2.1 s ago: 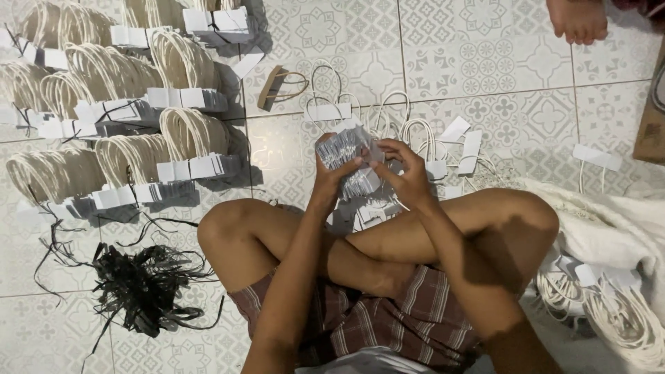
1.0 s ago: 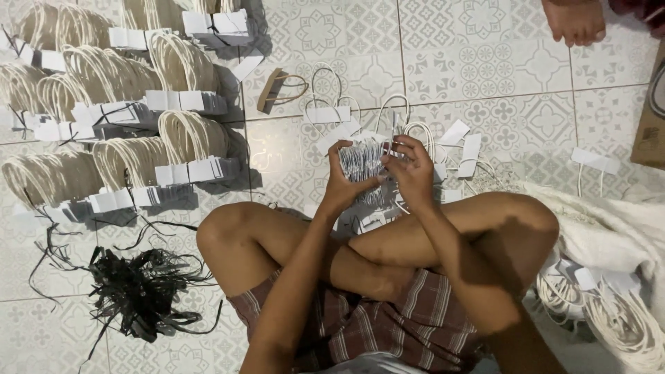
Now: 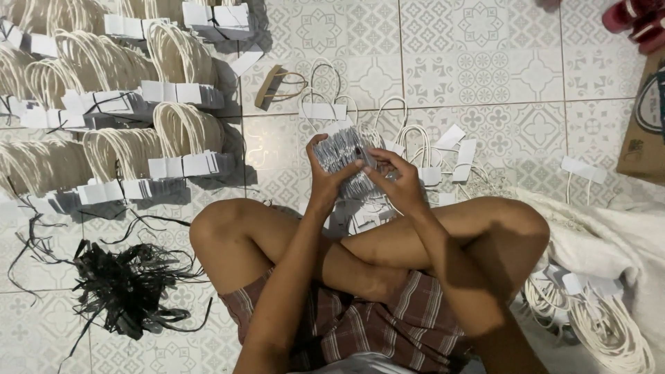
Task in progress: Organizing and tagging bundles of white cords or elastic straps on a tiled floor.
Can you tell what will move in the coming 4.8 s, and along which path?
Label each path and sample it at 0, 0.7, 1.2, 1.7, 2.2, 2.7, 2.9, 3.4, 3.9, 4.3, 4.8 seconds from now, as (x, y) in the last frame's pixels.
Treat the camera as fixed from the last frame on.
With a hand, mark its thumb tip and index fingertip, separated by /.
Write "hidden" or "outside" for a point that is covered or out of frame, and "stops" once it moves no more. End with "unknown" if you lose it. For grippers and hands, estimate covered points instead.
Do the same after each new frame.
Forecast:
stack of white cord handles with paper tabs: (346, 161) (344, 159) (344, 161) (355, 174) (342, 161) (339, 157) (292, 146) (319, 149) (326, 152) (342, 191) (357, 220)
white cord handle with paper tab: (422, 158) (422, 158) (422, 158) (422, 158) (422, 158) (422, 158) (418, 156) (411, 153) (426, 153) (401, 170) (390, 205)
left hand: (367, 164)/(327, 135) (370, 160)/(331, 135) (360, 164)/(329, 133) (372, 183)/(354, 143) (354, 161)/(328, 142) (354, 158)/(324, 132) (293, 147)/(270, 141) (324, 150)/(278, 147) (326, 157)/(292, 141) (364, 203)/(325, 161) (385, 233)/(344, 181)
right hand: (363, 170)/(368, 151) (367, 172)/(368, 157) (353, 189)/(363, 171) (348, 219)/(364, 155) (346, 202)/(360, 151) (349, 201)/(354, 163) (395, 141)/(399, 129) (418, 143)/(425, 135) (452, 142)/(459, 136) (417, 150)/(432, 135) (401, 187)/(400, 189)

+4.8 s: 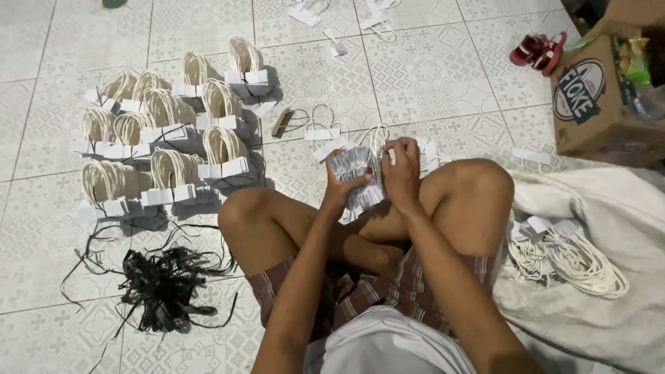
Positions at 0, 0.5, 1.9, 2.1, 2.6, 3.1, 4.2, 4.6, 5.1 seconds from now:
stack of white cord handles with paper tabs: (355, 176) (349, 176) (342, 161) (345, 159) (346, 157) (341, 153) (344, 155) stops
white cord handle with paper tab: (378, 161) (370, 170) (360, 158) (362, 156) (364, 139) (374, 133) (362, 151) stops
left hand: (376, 178)/(345, 152) (365, 176)/(342, 154) (363, 159)/(333, 147) (365, 159)/(337, 147) (365, 157)/(337, 144) (357, 152)/(330, 140) (363, 154)/(337, 142) (362, 153)/(336, 141) (360, 162)/(337, 143)
right hand: (386, 154)/(384, 152) (365, 163)/(372, 175) (361, 178)/(363, 162) (361, 180)/(367, 147) (359, 164)/(364, 135) (368, 152)/(374, 130) (363, 171)/(369, 153) stops

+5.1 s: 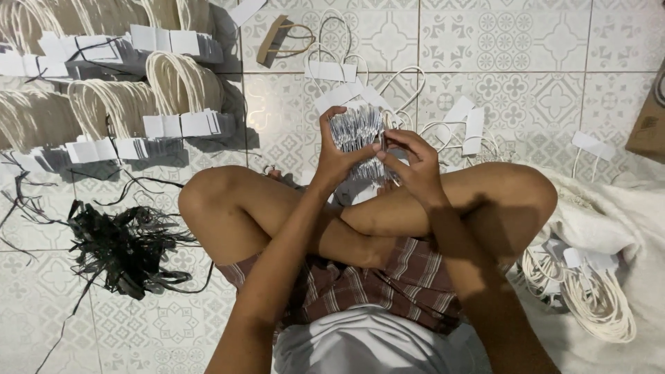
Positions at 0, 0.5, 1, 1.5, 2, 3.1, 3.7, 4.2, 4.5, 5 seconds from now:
stack of white cord handles with paper tabs: (356, 138) (350, 135) (355, 139) (353, 137) (354, 137) (363, 140) (357, 139) (283, 77) (263, 73) (259, 62)
loose pile of white cord handles: (362, 188) (362, 188) (362, 188) (362, 188) (362, 188) (362, 188) (362, 188) (362, 188) (365, 153) (362, 107)
left hand: (376, 150)/(345, 110) (369, 146)/(337, 109) (374, 147)/(341, 110) (381, 142)/(344, 109) (380, 139)/(343, 108) (378, 150)/(348, 109) (388, 147)/(345, 99) (290, 73)/(248, 58) (261, 68)/(248, 53) (258, 62)/(235, 53)
right hand: (376, 155)/(386, 133) (374, 158)/(381, 135) (378, 156)/(382, 136) (376, 155)/(383, 132) (375, 158)/(382, 135) (384, 150)/(396, 127) (378, 160)/(373, 145) (375, 169)/(389, 116) (370, 178)/(362, 138) (358, 123)/(360, 84)

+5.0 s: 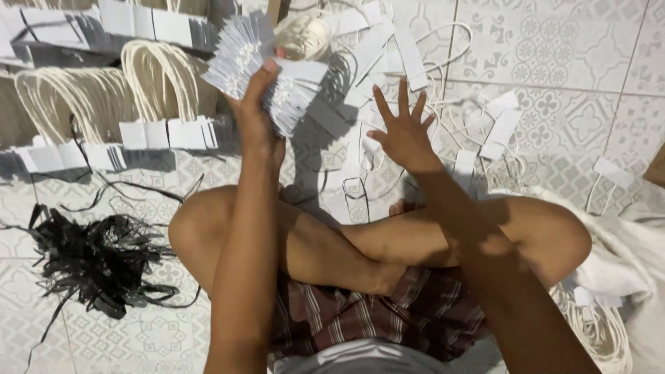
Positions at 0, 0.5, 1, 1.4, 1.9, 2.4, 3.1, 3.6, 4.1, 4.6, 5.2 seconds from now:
stack of white cord handles with paper tabs: (270, 71) (286, 72) (298, 77) (304, 85) (319, 117) (315, 124) (349, 160) (339, 160) (341, 193) (339, 193) (364, 244)
white cord handle with paper tab: hidden (400, 120) (400, 120) (401, 126) (420, 141) (405, 164) (421, 176) (412, 175) (398, 173) (409, 187) (427, 313)
loose pile of white cord handles: (379, 119) (379, 122) (394, 112) stops
left hand: (272, 75)/(240, 55) (294, 74)/(250, 53) (313, 74)/(262, 57) (324, 91)/(252, 71) (338, 123)/(286, 89) (333, 129)/(281, 92) (381, 168)/(310, 115) (358, 165)/(308, 127) (377, 201)/(315, 152) (359, 203)/(311, 161) (387, 266)/(346, 206)
right hand: (370, 132)/(377, 90) (344, 209)/(321, 175) (402, 144)/(403, 115) (411, 130)/(410, 123) (427, 144)/(416, 133) (418, 140)/(418, 134) (432, 142)/(434, 135) (409, 151)/(426, 148) (395, 150)/(405, 146) (403, 157)/(402, 150) (410, 251)/(431, 222)

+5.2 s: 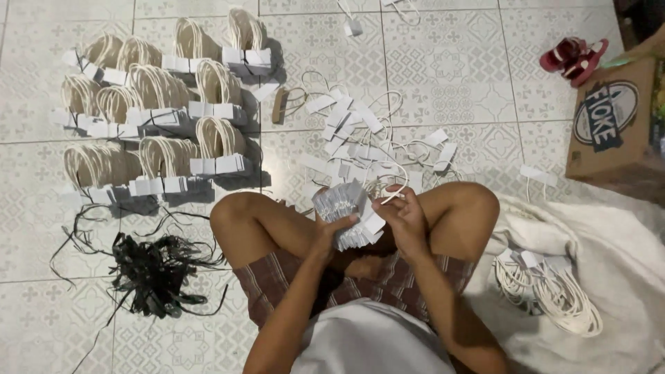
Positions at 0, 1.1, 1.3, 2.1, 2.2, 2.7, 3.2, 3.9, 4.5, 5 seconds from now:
stack of white cord handles with paper tabs: (346, 212) (335, 216) (333, 215) (329, 207) (326, 205) (339, 184) (341, 168) (342, 172) (343, 164) (329, 154)
white cord handle with paper tab: (375, 213) (367, 236) (364, 239) hidden hidden hidden hidden hidden hidden hidden
left hand: (361, 219)/(333, 192) (358, 235)/(325, 196) (354, 235)/(333, 196) (315, 215)/(311, 182) (315, 212)/(310, 179) (341, 196)/(332, 155) (349, 170)/(332, 147) (356, 177)/(338, 150) (354, 168)/(338, 143) (334, 153)/(321, 147)
right hand: (374, 205)/(388, 189) (355, 239)/(360, 215) (351, 239)/(350, 223) (362, 216)/(352, 216) (364, 208)/(354, 213) (373, 191)/(367, 151) (369, 166)/(371, 145) (353, 168)/(352, 145) (355, 157)/(359, 133) (339, 174)/(335, 158)

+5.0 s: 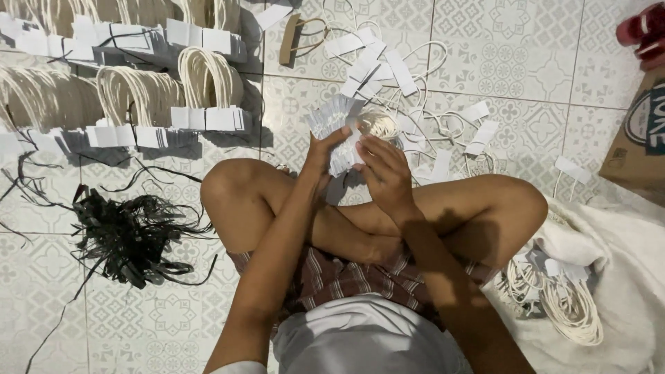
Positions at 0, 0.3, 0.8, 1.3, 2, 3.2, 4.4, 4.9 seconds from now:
stack of white cord handles with paper tabs: (343, 132) (342, 131) (277, 91) (298, 101) (292, 107) (314, 112) (346, 138) (335, 147)
white cord handle with paper tab: hidden hidden (377, 143) (377, 143) (398, 139) (390, 134) (378, 132) (377, 145)
left hand: (349, 130)/(329, 113) (348, 134)/(318, 113) (272, 84)/(279, 80) (308, 99)/(261, 90) (298, 106)/(265, 93) (329, 111)/(290, 85) (361, 141)/(338, 111) (344, 147)/(329, 123)
right hand: (355, 163)/(355, 145) (354, 165)/(354, 148) (413, 127)/(414, 123) (376, 158)/(370, 138) (418, 122)/(415, 116) (383, 142)/(397, 139) (368, 147)/(375, 122) (359, 167)/(360, 138)

